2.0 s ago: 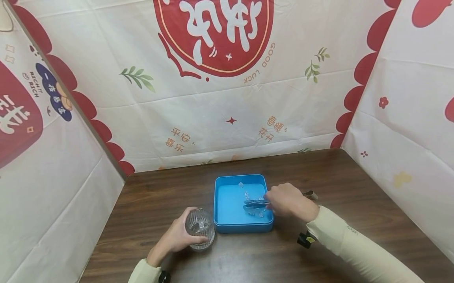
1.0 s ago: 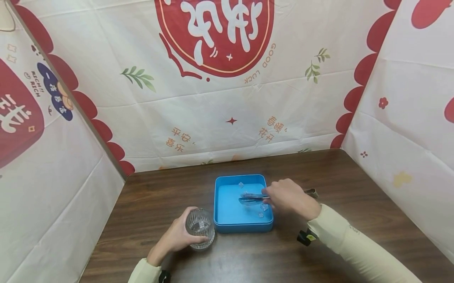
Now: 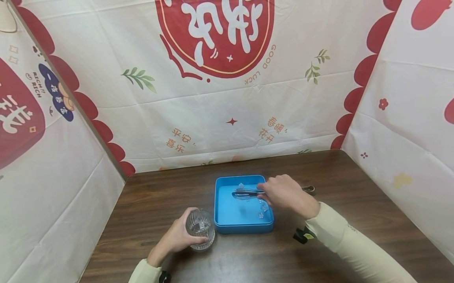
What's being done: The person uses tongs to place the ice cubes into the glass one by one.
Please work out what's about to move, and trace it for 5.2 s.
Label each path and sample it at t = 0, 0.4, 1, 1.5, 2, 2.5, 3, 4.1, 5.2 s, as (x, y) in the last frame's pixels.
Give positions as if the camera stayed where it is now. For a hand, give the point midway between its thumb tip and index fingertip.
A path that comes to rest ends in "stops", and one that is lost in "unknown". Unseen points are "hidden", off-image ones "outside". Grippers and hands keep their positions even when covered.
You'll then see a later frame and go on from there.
metal tongs: (272, 191) (267, 190) (248, 194) (238, 198) (233, 202) (233, 204) (246, 200) (282, 198) (279, 195)
clear ice cube: (236, 193) (230, 192) (209, 198) (200, 203) (197, 209) (202, 226) hidden hidden hidden
clear ice cube: (261, 215) (261, 215) (261, 215) (261, 215) (261, 215) (261, 215) (261, 215) (261, 215) (256, 207)
right hand: (268, 197) (263, 196) (245, 201) (235, 205) (232, 210) (232, 212) (243, 207) (279, 207) (281, 196)

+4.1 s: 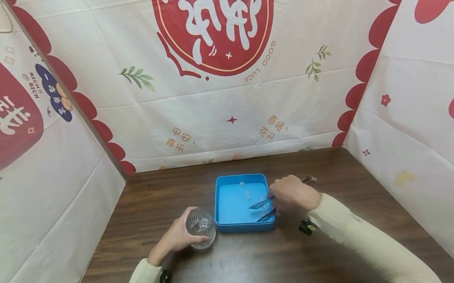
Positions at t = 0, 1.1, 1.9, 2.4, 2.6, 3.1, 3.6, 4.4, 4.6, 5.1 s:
metal tongs: (282, 197) (279, 193) (279, 195) (279, 195) (278, 193) (275, 191) (276, 191) (273, 187) (273, 186) (268, 187)
clear ice cube: (262, 214) (257, 206) (254, 204) (252, 203) (249, 199) (244, 195) (242, 191) (238, 183) (237, 182) (228, 184)
right hand: (280, 206) (282, 195) (281, 197) (281, 198) (279, 199) (273, 197) (272, 195) (268, 189) (268, 188) (261, 188)

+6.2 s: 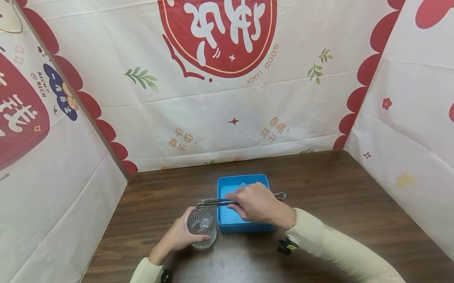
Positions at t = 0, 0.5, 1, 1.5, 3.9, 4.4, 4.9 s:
metal tongs: (240, 200) (236, 203) (236, 204) (248, 199) hidden (278, 192) (280, 195)

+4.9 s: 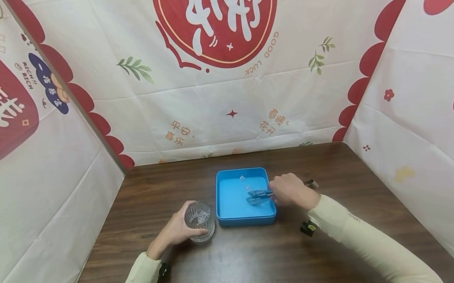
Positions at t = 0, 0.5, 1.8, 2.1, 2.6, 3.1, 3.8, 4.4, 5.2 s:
metal tongs: (279, 189) (279, 190) (272, 186) (270, 184) (266, 182) (258, 183) (243, 191) (233, 198) (235, 199)
clear ice cube: (251, 194) (249, 192) (238, 181) (236, 178) (229, 176) (220, 179) (204, 189) (195, 199) (199, 220)
right hand: (280, 197) (277, 196) (268, 187) (265, 185) (260, 183) (252, 184) (237, 193) (229, 203) (231, 202)

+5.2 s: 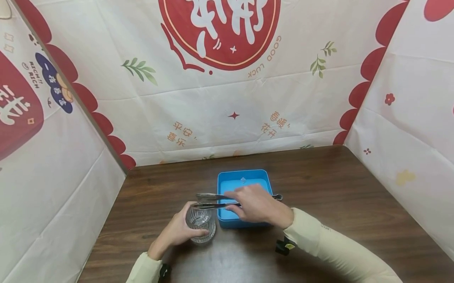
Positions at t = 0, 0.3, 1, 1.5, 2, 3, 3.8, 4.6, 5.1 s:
metal tongs: (237, 200) (255, 192) (281, 188) (279, 192) (264, 195) (275, 186) (277, 187) (279, 188) (274, 188)
right hand: (232, 203) (250, 195) (284, 194) (281, 199) (264, 200) (277, 190) (279, 192) (281, 193) (276, 194)

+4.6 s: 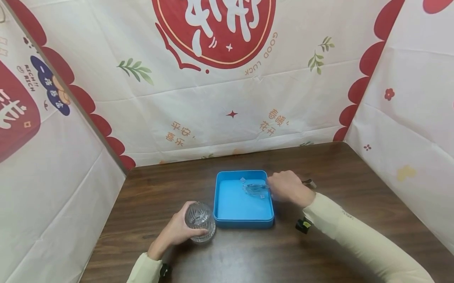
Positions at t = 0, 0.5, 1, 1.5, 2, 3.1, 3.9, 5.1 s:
metal tongs: (278, 186) (273, 187) (273, 188) (274, 189) (274, 187) (265, 185) (236, 197) (231, 206)
clear ice cube: (249, 189) (246, 189) (246, 189) (245, 189) (243, 184) (227, 182) (198, 198) (195, 211)
right hand: (280, 191) (275, 192) (273, 193) (274, 194) (272, 189) (261, 189) (234, 203) (230, 213)

